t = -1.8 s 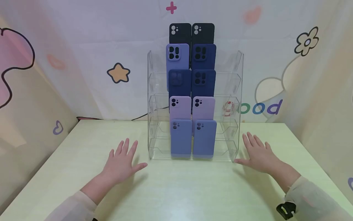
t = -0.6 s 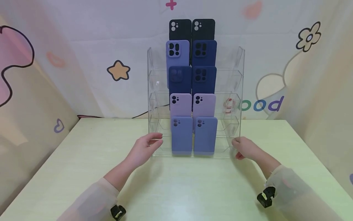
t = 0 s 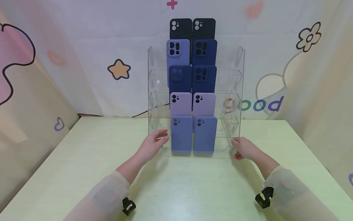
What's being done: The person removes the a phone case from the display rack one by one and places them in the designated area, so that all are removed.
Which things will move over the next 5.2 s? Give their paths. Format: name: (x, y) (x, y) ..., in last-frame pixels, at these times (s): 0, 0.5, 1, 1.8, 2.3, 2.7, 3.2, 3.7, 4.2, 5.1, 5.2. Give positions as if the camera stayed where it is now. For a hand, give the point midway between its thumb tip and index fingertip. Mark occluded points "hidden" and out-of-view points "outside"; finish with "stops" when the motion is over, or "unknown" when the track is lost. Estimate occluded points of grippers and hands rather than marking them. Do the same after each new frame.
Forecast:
periwinkle blue phone case: (181, 135) (181, 135) (184, 137) (179, 135) (174, 137) (171, 140) (164, 142) (154, 144) (145, 146) (122, 151) (119, 153)
left hand: (171, 132) (176, 132) (178, 133) (174, 131) (170, 132) (166, 135) (160, 136) (151, 137) (142, 139) (121, 142) (118, 143)

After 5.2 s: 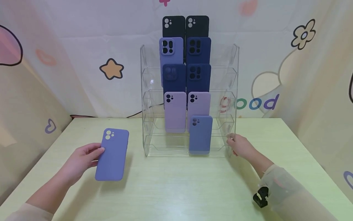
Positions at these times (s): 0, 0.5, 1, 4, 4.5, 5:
periwinkle blue phone case: (113, 155) (102, 160) (96, 165) hidden hidden (73, 179)
left hand: (112, 144) (103, 149) (97, 153) unknown

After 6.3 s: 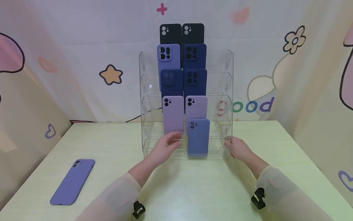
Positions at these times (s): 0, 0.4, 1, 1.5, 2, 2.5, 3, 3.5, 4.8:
periwinkle blue phone case: (198, 138) (198, 138) (200, 140) (195, 140) (186, 143) (180, 145) (168, 154) (153, 156) (122, 178)
left hand: (183, 136) (189, 135) (194, 136) (190, 136) (181, 138) (175, 139) (164, 145) (151, 147) (123, 165)

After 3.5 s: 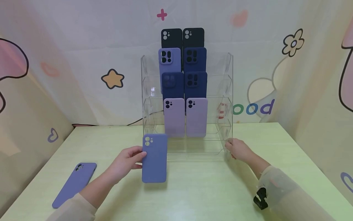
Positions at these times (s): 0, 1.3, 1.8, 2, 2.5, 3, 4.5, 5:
periwinkle blue phone case: (154, 158) (123, 180) (112, 187) (110, 189) (106, 190) (107, 191) (102, 174) (102, 174)
left hand: (152, 150) (124, 167) (117, 174) (116, 175) (116, 177) (119, 182) (155, 139) (165, 128)

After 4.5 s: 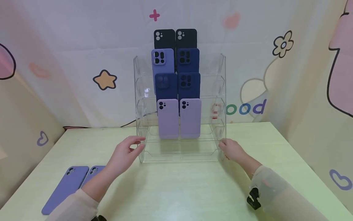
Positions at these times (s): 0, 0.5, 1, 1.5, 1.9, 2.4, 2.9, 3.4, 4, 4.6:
light lilac phone case: (168, 118) (168, 118) (168, 118) (169, 120) (167, 118) (166, 125) (162, 142) (152, 154) (141, 165) (128, 181)
left hand: (149, 140) (159, 129) (161, 120) (165, 120) (163, 119) (162, 125) (157, 140) (148, 150) (138, 158) (128, 172)

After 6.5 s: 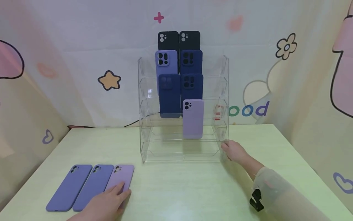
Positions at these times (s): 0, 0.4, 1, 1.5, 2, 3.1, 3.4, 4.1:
light lilac phone case: (118, 186) (119, 173) stops
light lilac phone case: (193, 119) (193, 119) (193, 119) (193, 119) (193, 120) (179, 136) (177, 149) (170, 164)
left hand: (134, 194) (152, 162) (171, 137) (183, 123) (187, 121) (174, 137) (172, 148) (164, 163)

